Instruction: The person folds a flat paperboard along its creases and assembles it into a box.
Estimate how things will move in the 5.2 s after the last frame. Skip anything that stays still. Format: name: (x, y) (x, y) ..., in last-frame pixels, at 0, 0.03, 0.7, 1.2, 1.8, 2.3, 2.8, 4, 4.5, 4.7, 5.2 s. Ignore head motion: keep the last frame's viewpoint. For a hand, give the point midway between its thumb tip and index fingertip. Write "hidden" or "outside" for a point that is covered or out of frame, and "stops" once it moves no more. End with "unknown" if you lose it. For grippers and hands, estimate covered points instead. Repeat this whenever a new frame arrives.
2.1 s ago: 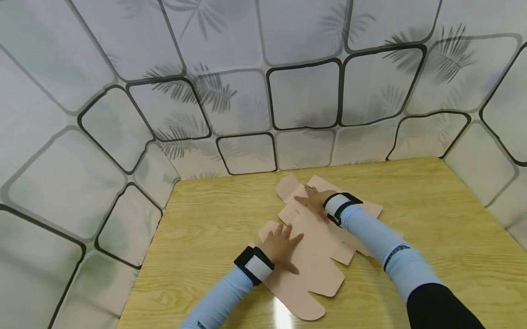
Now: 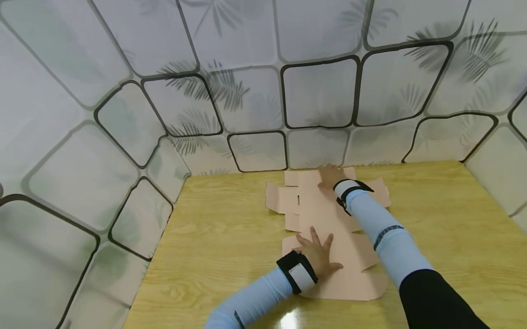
left hand: (338, 249) (338, 249) (331, 245) (328, 240) (282, 170) (300, 180) (305, 183) (286, 227) (298, 219) (310, 223) (313, 228)
right hand: (318, 176) (319, 175) (326, 173) (326, 182) (325, 177) (326, 178) (325, 178) (331, 177) (330, 177) stops

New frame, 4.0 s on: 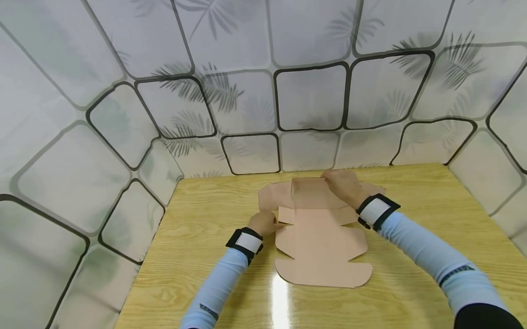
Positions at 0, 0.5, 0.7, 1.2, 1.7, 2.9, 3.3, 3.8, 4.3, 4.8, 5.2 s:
left hand: (278, 228) (290, 219) (302, 224) (306, 230) (285, 195) (291, 205) (295, 201) (292, 199) (292, 198) (292, 195) (296, 199)
right hand: (322, 178) (322, 178) (320, 179) (321, 182) (322, 181) (324, 193) (324, 194) (324, 195) (324, 195) (323, 198) (322, 200)

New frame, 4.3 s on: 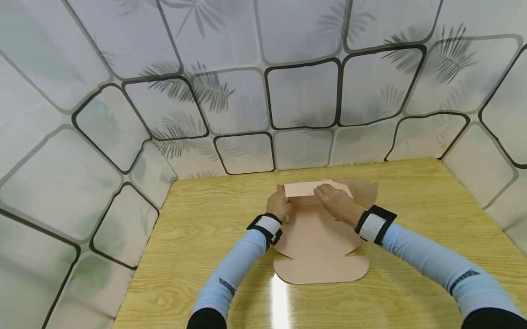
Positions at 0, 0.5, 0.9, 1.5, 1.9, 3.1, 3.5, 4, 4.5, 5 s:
left hand: (286, 197) (286, 194) (290, 198) (291, 194) (289, 187) stops
right hand: (319, 193) (317, 197) (317, 199) (316, 196) (317, 187) (326, 187) (329, 188) (347, 212) (346, 214) (329, 214)

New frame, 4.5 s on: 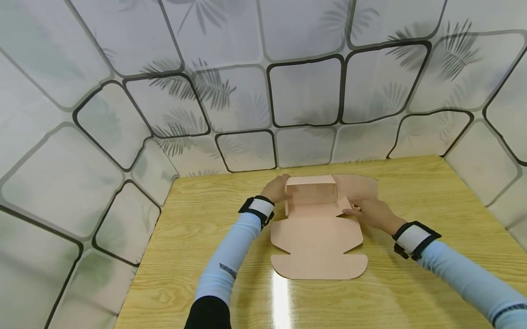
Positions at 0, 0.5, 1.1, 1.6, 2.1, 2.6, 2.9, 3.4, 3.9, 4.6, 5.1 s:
right hand: (348, 212) (330, 213) (328, 217) (327, 216) (339, 216) (360, 153) (355, 165) (345, 173) (329, 181) stops

